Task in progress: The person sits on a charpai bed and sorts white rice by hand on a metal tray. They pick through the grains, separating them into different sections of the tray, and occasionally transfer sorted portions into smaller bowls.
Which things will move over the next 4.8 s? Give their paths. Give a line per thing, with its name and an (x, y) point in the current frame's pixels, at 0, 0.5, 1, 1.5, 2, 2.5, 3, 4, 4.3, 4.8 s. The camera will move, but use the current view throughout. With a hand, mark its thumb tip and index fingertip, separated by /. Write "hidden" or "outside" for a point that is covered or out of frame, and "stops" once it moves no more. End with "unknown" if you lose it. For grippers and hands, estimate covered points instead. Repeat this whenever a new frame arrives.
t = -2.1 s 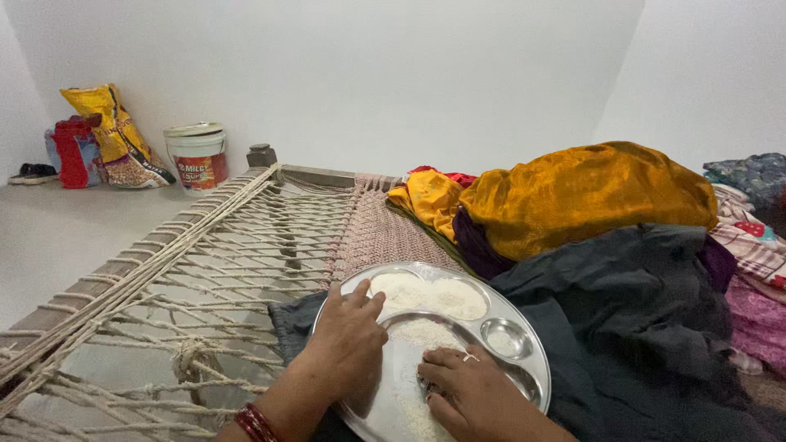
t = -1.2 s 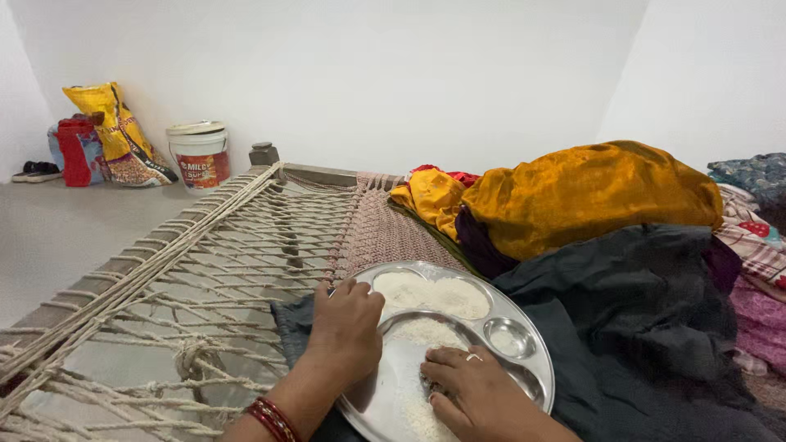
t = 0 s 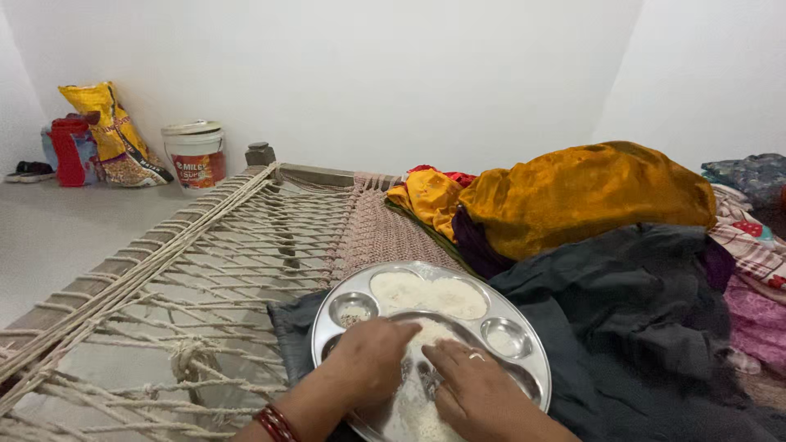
left hand: (394, 359)/(414, 328) (390, 367)/(398, 350) (382, 357)/(382, 340) (386, 375)/(382, 368) (412, 378)/(416, 369) (405, 370)/(426, 358) (398, 388)/(396, 387) (406, 365)/(422, 313) (396, 359)/(415, 291) (401, 378)/(403, 373)
right hand: (443, 390)/(429, 348) (462, 360)/(449, 327) (465, 369)/(442, 341) (464, 369)/(449, 346) (467, 361)/(446, 335) (458, 366)/(441, 348) (464, 361)/(442, 354) (457, 372)/(433, 326) (460, 379)/(433, 335) (472, 368)/(444, 326)

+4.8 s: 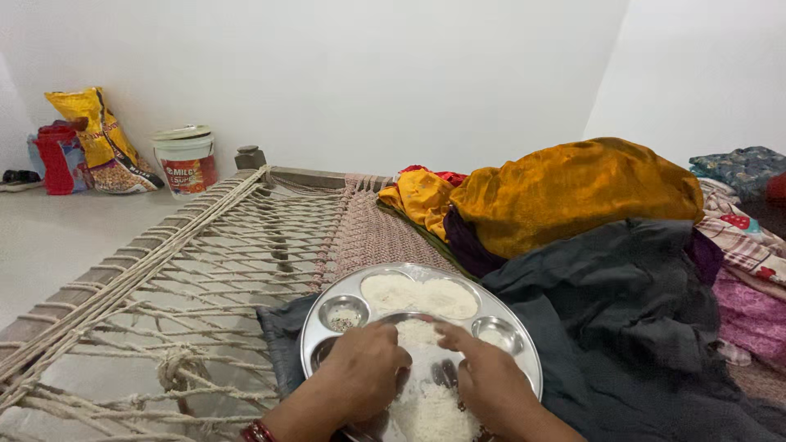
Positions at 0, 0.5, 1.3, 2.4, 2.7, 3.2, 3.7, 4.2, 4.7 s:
white rice grains: (434, 414) (433, 414) (433, 412) (437, 413) (436, 414) (435, 415) (435, 413) (461, 419) (429, 413)
left hand: (396, 379)/(398, 373) (405, 370)/(424, 348) (391, 369)/(399, 349) (397, 385)/(412, 372) (398, 377)/(413, 360) (378, 362)/(387, 341) (399, 379)/(394, 372) (449, 422)/(454, 379) (400, 370)/(416, 346)
right hand: (467, 366)/(438, 325) (466, 373)/(436, 321) (465, 368)/(439, 324) (456, 377)/(434, 340) (460, 375)/(432, 340) (459, 378)/(427, 347) (463, 373)/(436, 346) (471, 359)/(442, 336) (451, 383)/(428, 337)

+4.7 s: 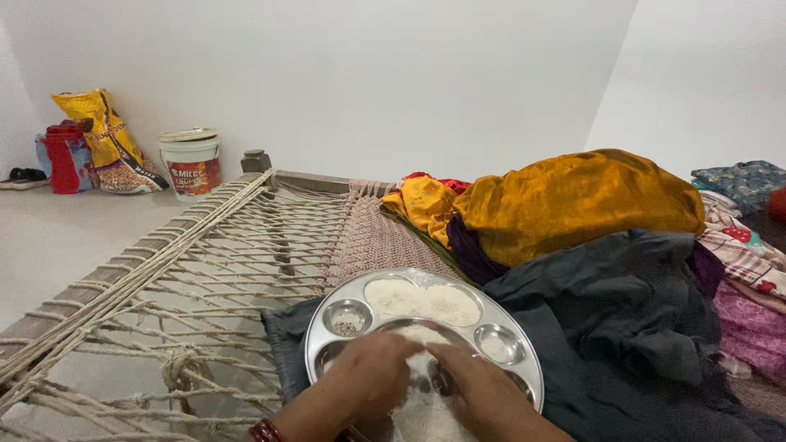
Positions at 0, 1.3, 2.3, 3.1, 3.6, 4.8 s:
left hand: (400, 374)/(417, 351) (398, 382)/(410, 368) (397, 382)/(405, 374) (397, 376)/(403, 370) (402, 384)/(397, 371) (376, 348)/(378, 346)
right hand: (451, 388)/(428, 342) (443, 387)/(421, 367) (451, 389)/(423, 363) (448, 392)/(425, 364) (446, 391)/(426, 364) (461, 366)/(438, 346)

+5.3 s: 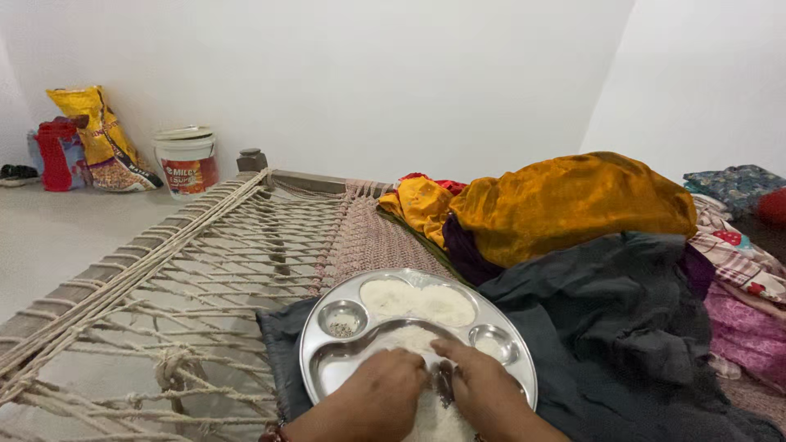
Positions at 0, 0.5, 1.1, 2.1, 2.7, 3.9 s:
left hand: (408, 399)/(415, 394) (392, 359)/(408, 319) (393, 365)/(400, 348) (380, 355)/(387, 347) (404, 377)/(405, 375) (398, 358)/(416, 334)
right hand: (455, 374)/(435, 346) (445, 396)/(420, 338) (446, 380)/(426, 317) (437, 396)/(421, 382) (457, 373)/(439, 343) (456, 368)/(432, 335)

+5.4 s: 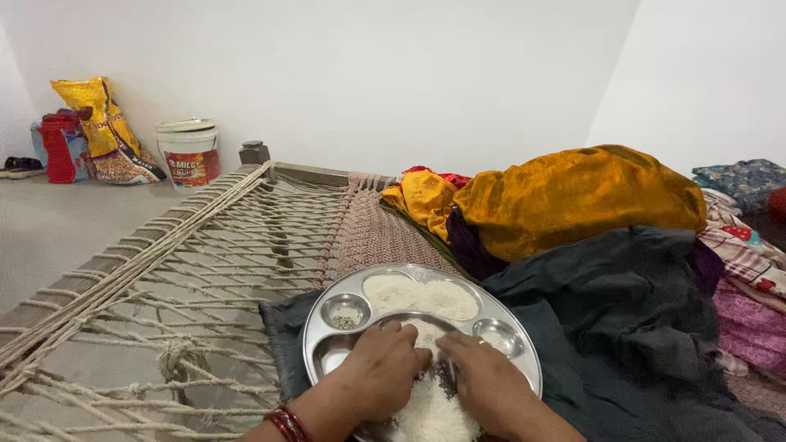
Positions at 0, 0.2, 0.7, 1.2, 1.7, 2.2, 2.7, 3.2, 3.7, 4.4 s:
left hand: (402, 375)/(416, 364) (402, 363)/(415, 346) (394, 363)/(402, 356) (394, 374)/(402, 372) (391, 368)/(394, 362) (406, 376)/(413, 363) (398, 376)/(404, 367) (378, 347)/(376, 345) (400, 375)/(406, 369) (400, 369)/(408, 360)
right hand: (462, 366)/(442, 343) (467, 384)/(431, 355) (464, 368)/(439, 344) (457, 386)/(426, 346) (465, 379)/(433, 345) (462, 384)/(438, 369) (462, 368)/(438, 348) (471, 351)/(455, 338) (470, 357)/(449, 341) (444, 389)/(425, 361)

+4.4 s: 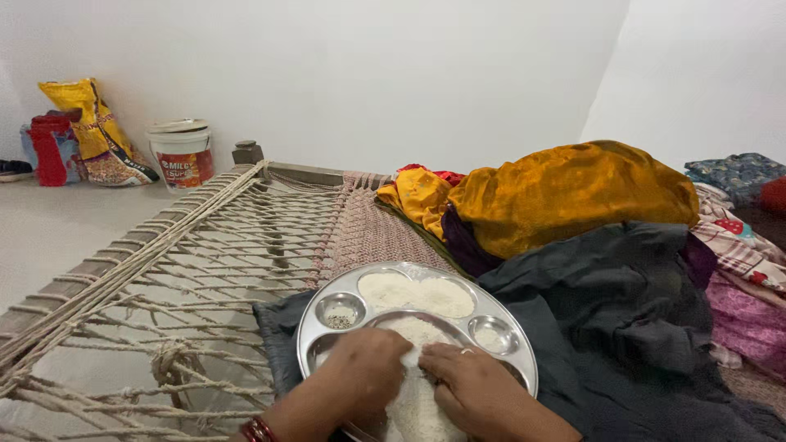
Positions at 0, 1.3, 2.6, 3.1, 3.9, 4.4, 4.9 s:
left hand: (396, 367)/(404, 357) (386, 356)/(409, 316) (392, 365)/(397, 352) (406, 369)/(423, 335) (394, 365)/(410, 333) (409, 382)/(423, 360) (390, 360)/(414, 337)
right hand: (441, 386)/(421, 358) (444, 378)/(423, 340) (454, 367)/(427, 335) (454, 367)/(434, 332) (454, 374)/(424, 336) (455, 365)/(433, 320) (452, 370)/(427, 325)

